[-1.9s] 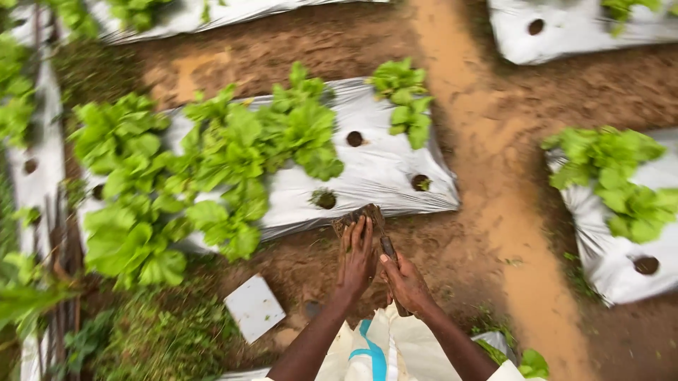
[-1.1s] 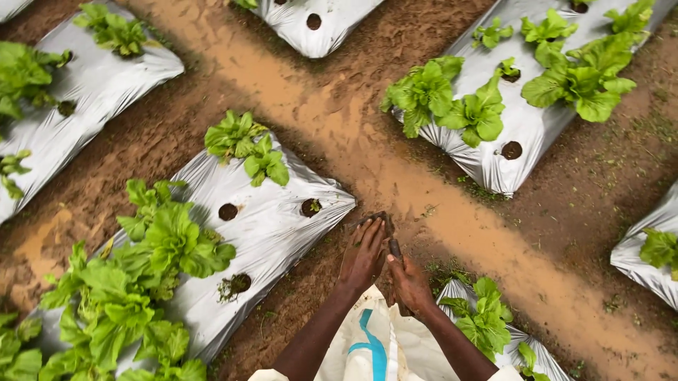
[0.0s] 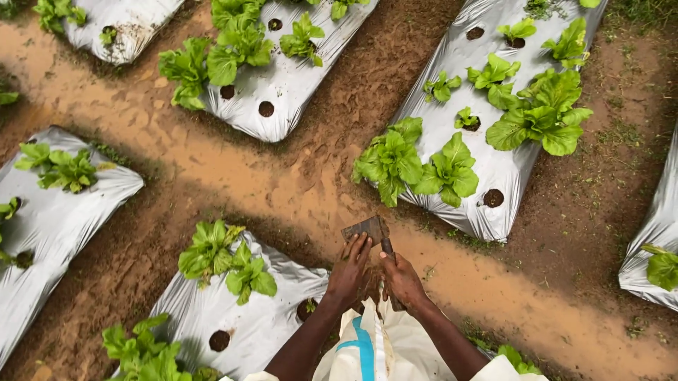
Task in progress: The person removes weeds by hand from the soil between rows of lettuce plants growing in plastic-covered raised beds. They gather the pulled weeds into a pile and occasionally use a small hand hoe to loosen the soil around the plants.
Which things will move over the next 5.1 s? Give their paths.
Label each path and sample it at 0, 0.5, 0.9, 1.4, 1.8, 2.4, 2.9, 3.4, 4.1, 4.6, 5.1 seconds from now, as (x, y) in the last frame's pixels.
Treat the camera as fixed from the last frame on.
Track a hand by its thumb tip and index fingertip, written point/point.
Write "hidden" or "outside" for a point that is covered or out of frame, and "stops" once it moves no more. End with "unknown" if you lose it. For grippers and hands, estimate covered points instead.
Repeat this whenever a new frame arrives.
small hand hoe with wooden handle: (378, 235) (414, 142) (434, 161) (412, 169) (393, 150) (405, 58) (419, 20) outside outside outside outside
left hand: (372, 267)/(371, 239) (321, 215)/(320, 206) (304, 186)/(296, 187) (282, 99)/(279, 99) (295, 61)/(299, 55) (333, 16)/(323, 24) outside outside outside unknown
right hand: (387, 252)/(387, 263) (415, 146)/(413, 162) (435, 162)/(437, 177) (407, 165)/(408, 172) (390, 150)/(387, 165) (390, 59)/(396, 62) (406, 23)/(410, 30) outside outside outside outside

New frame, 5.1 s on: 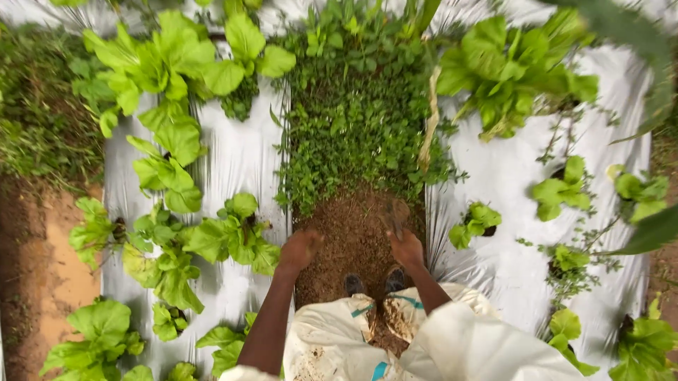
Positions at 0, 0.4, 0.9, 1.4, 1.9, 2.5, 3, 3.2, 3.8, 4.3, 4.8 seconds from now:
small hand hoe with wooden handle: (395, 220) (345, 220) (340, 213) (336, 218) stops
left hand: (322, 237)/(319, 240) (337, 200)/(336, 197) (360, 174)/(357, 170) (376, 178)/(371, 172) (363, 179)/(357, 184) (370, 169)/(367, 175) (393, 182)/(396, 194) (394, 186)/(397, 193) (381, 187)/(387, 184) (392, 188)/(395, 189) (391, 190)/(393, 190)
right hand: (387, 232)/(396, 235) (343, 230)/(352, 234) (340, 216)/(349, 219) (407, 182)/(397, 183) (398, 158)/(392, 160) (383, 181)/(384, 184) (399, 180)/(399, 176) (393, 178)/(392, 172) (394, 184)/(396, 182) (403, 169)/(408, 167) (395, 165)/(402, 170)

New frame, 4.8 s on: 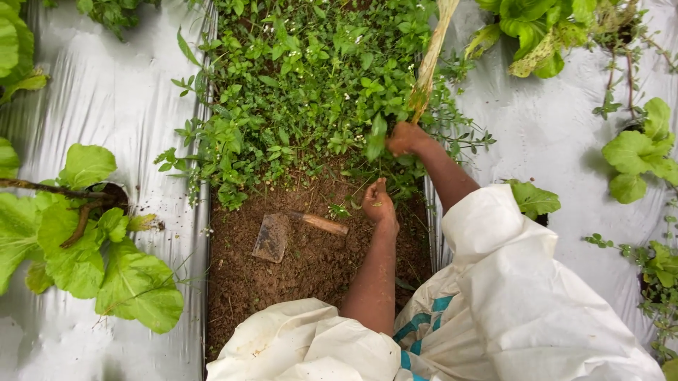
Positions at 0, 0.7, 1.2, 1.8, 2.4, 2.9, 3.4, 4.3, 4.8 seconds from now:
left hand: (380, 180)/(383, 180) (385, 186)/(384, 181) (371, 169)/(369, 165) (366, 163)/(370, 161) (363, 170)/(366, 168) (363, 173)/(365, 169) (375, 183)/(378, 183) (386, 191)/(392, 195) (382, 193)/(380, 199)
right hand: (384, 145)/(394, 154) (381, 143)/(395, 146) (407, 137)/(392, 138) (393, 147)/(402, 148) (382, 142)/(391, 146) (393, 149)/(398, 151) (397, 89)/(395, 91) (385, 150)/(384, 160) (381, 153)/(378, 161)

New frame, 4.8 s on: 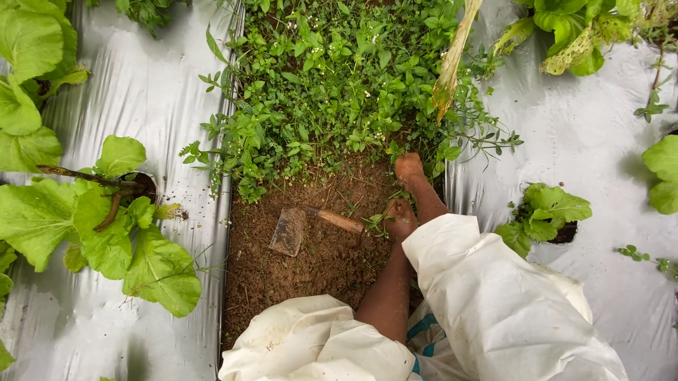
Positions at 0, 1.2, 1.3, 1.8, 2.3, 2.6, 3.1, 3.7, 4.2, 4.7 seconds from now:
bunch of pulled weeds: (413, 169) (450, 78) (435, 124) (404, 159) (418, 160) (440, 139) (399, 157) (357, 171) (359, 190) (338, 185)
left hand: (400, 194)/(398, 201) (413, 187)/(413, 187) (405, 186)/(409, 186) (365, 165)/(395, 163) (385, 155)/(400, 154) (422, 156)/(433, 154) (394, 169)/(401, 185) (369, 182)/(370, 203) (375, 202)/(360, 209) (357, 198)/(344, 199)
right hand: (400, 153)/(397, 162) (461, 95)/(456, 99) (442, 133)/(448, 141) (393, 151)/(397, 151) (397, 162)/(409, 165) (395, 186)/(415, 177) (392, 226)/(400, 216) (413, 178)/(422, 149) (414, 180)/(408, 168) (423, 168)/(421, 171)

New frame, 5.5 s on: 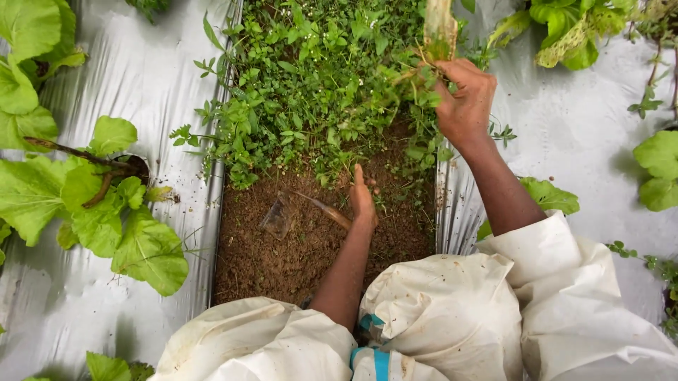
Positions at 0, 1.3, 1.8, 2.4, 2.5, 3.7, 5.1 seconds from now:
bunch of pulled weeds: (344, 164) (352, 180) (342, 175) (343, 179) (341, 177) (346, 174) (355, 175)
left hand: (355, 165)/(369, 176) (381, 204)/(364, 210) (366, 196)/(358, 205) (359, 195)/(357, 205) (360, 196)/(356, 205) (364, 189)/(361, 205) (371, 184)/(354, 197)
right hand: (432, 78)/(421, 71) (414, 221)/(416, 220) (392, 191)/(384, 164) (404, 201)/(396, 198) (393, 195)/(380, 177) (414, 199)/(422, 182) (377, 211)/(370, 190)

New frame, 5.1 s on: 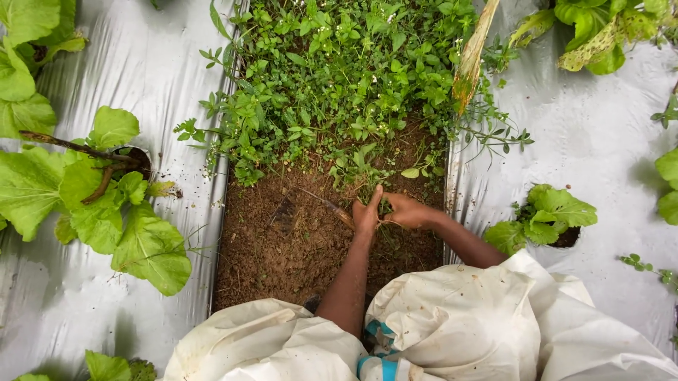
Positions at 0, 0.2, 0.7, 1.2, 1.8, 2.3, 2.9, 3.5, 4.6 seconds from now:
bunch of pulled weeds: (363, 176) (359, 176) (356, 173) (349, 160) (345, 171) (352, 172) stops
left hand: (380, 186)/(360, 198) (372, 185)/(357, 198) (377, 178)/(356, 197) (363, 171)/(365, 178) (367, 188)/(354, 196) (370, 189)/(359, 198) (369, 188)/(356, 196) (375, 189)/(367, 199) (372, 189)/(364, 198)
right hand: (385, 214)/(378, 192) (401, 200)/(392, 174) (384, 199)/(378, 195) (414, 208)/(415, 181) (430, 196)/(428, 191) (411, 174)/(410, 172) (409, 177)/(408, 178) (408, 163)/(407, 163) (387, 206)/(405, 196)

